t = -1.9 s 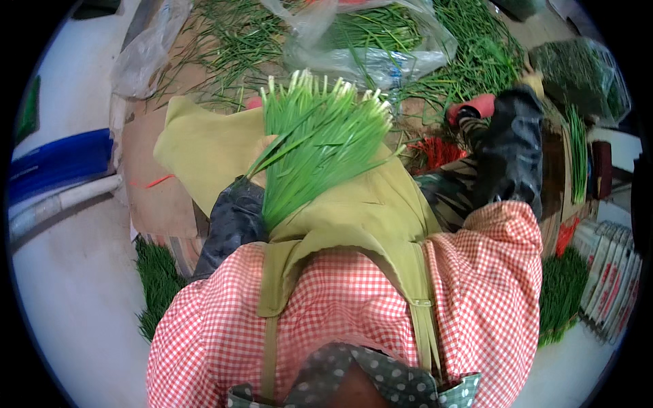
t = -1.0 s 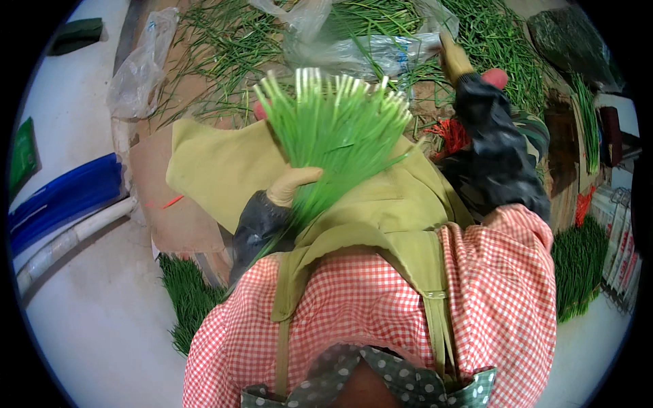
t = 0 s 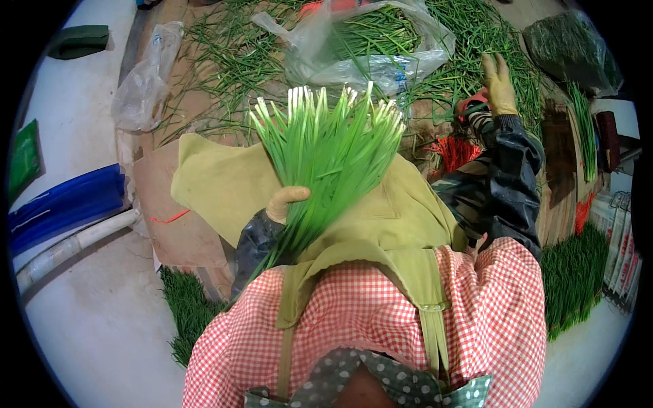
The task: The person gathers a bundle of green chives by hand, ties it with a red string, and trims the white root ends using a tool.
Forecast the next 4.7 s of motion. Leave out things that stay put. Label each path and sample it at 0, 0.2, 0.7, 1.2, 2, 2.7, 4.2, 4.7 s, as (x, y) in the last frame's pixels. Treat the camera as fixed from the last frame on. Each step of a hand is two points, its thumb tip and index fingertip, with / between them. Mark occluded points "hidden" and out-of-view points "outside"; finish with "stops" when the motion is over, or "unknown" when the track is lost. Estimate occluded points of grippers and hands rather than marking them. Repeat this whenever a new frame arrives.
bunch of green chives with white ends: (324, 161) (322, 164) (319, 168) (324, 172) (331, 159) (348, 182) hidden (338, 175)
left hand: (303, 194)/(324, 170) (299, 191)/(322, 169) (293, 192)/(318, 175) (293, 193)/(323, 176) (307, 195)/(330, 181) (347, 213)/(360, 185) unknown
right hand: (476, 56)/(473, 54) (374, 98)/(371, 96) (424, 39)/(423, 23) (365, 115)/(349, 110) (411, 91)/(396, 93) (330, 59)/(328, 54) (431, 58)/(395, 59) (383, 86)/(346, 87)

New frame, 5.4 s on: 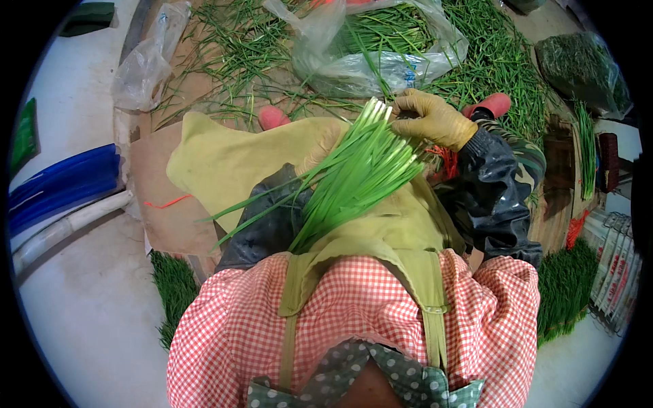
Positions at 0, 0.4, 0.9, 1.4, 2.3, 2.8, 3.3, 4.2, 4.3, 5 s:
bunch of green chives with white ends: (351, 169) (353, 167) (344, 180) (340, 184) (435, 39) (463, 15) (123, 259) (208, 222) (205, 223) (194, 250)
right hand: (394, 124)/(392, 117) (427, 106)/(399, 100) (388, 97)/(368, 95) (372, 94)/(360, 94) outside unknown

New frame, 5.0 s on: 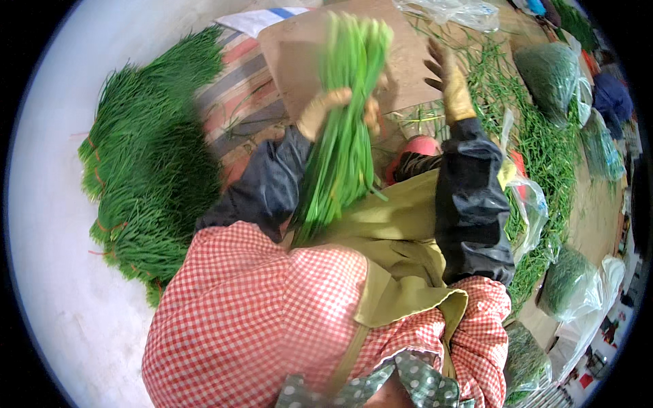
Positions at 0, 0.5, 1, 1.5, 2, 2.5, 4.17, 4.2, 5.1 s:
bunch of green chives with white ends: (344, 122) (275, 97) (352, 108) (384, 109) (391, 116) (420, 143) (368, 111) (370, 111) (429, 138)
left hand: (342, 89)/(374, 83) (232, 31)/(259, 14) (353, 58)/(376, 62) (395, 64)/(420, 74) (403, 75)/(426, 92) (425, 133)/(449, 138) (336, 34)/(407, 28) (337, 35)/(409, 30) (419, 77)/(480, 122)
right hand: (447, 49)/(430, 42) (409, 79)/(402, 72) (405, 125)/(398, 139) (468, 117)/(457, 120) (413, 156)/(406, 172) (592, 162)/(576, 170) (428, 151)/(423, 138) (425, 152)/(421, 139) (551, 128)/(548, 125)

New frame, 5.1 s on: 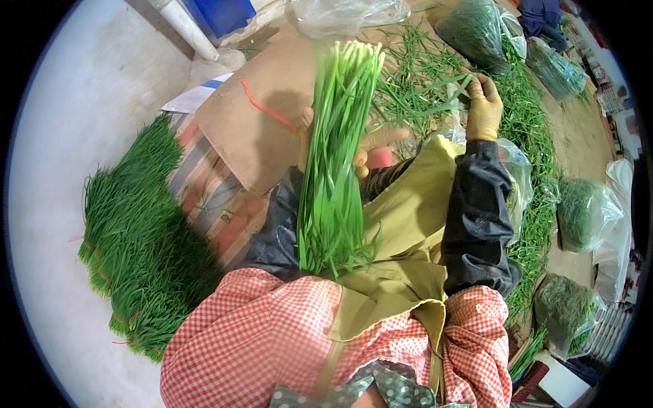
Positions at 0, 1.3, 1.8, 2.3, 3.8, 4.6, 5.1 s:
bunch of green chives with white ends: (335, 155) (345, 120) (338, 123) (334, 122) (387, 176) (402, 181) (410, 184)
left hand: (300, 107)/(379, 115) (292, 51)/(332, 43) (291, 52)/(324, 45) (282, 57)/(308, 48) (394, 170)/(405, 160) (399, 177)/(407, 176) (405, 189)/(408, 179)
right hand: (469, 76)/(466, 75) (393, 182)/(381, 174) (376, 189)/(378, 187) (367, 202)/(375, 197) (539, 342)/(543, 335) (464, 287)/(461, 290) (481, 148)/(471, 141)

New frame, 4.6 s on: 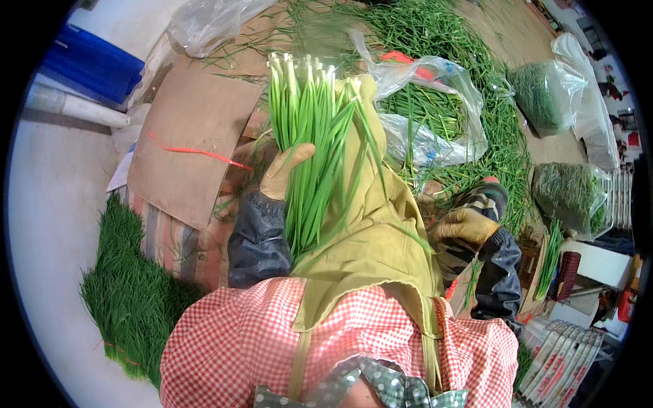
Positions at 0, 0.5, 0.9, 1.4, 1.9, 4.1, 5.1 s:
bunch of green chives with white ends: (314, 151) (330, 148) (335, 146) (332, 150) (326, 153) stops
left hand: (307, 149)/(319, 143) (323, 156)/(328, 144) (336, 154)/(339, 138) (328, 156)/(337, 146) (296, 144)/(319, 135) (290, 146)/(308, 141) (293, 145)/(314, 136)
right hand: (443, 225)/(442, 228) (386, 76)/(374, 74) (383, 87)/(379, 83) (496, 78)/(500, 81) (377, 86)/(365, 69) outside (358, 102)/(355, 98)

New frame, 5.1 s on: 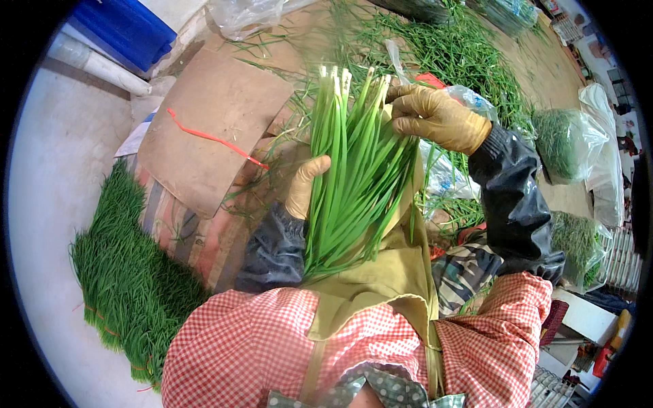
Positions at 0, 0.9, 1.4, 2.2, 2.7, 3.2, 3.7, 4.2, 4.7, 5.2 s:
bunch of green chives with white ends: (355, 171) (356, 168) (352, 170) (357, 173) (355, 176) (356, 176) (355, 176) (350, 176) (337, 173) (338, 168)
left hand: (323, 158)/(344, 152) (327, 162)/(347, 154) (330, 158)/(352, 154) (331, 162)/(352, 149) (330, 161)/(352, 151) (330, 164)/(351, 148) (330, 161)/(349, 151) (325, 162)/(346, 151) (298, 147)/(322, 137) (315, 157)/(338, 147)
right hand: (399, 129)/(395, 124) (381, 113)/(380, 111) (382, 111)/(377, 106) (406, 118)/(406, 105) (415, 131)/(417, 129) (413, 128)/(411, 128) (403, 139)/(398, 135) (408, 153)/(404, 144) (442, 124)/(436, 106) (394, 88)/(378, 78)

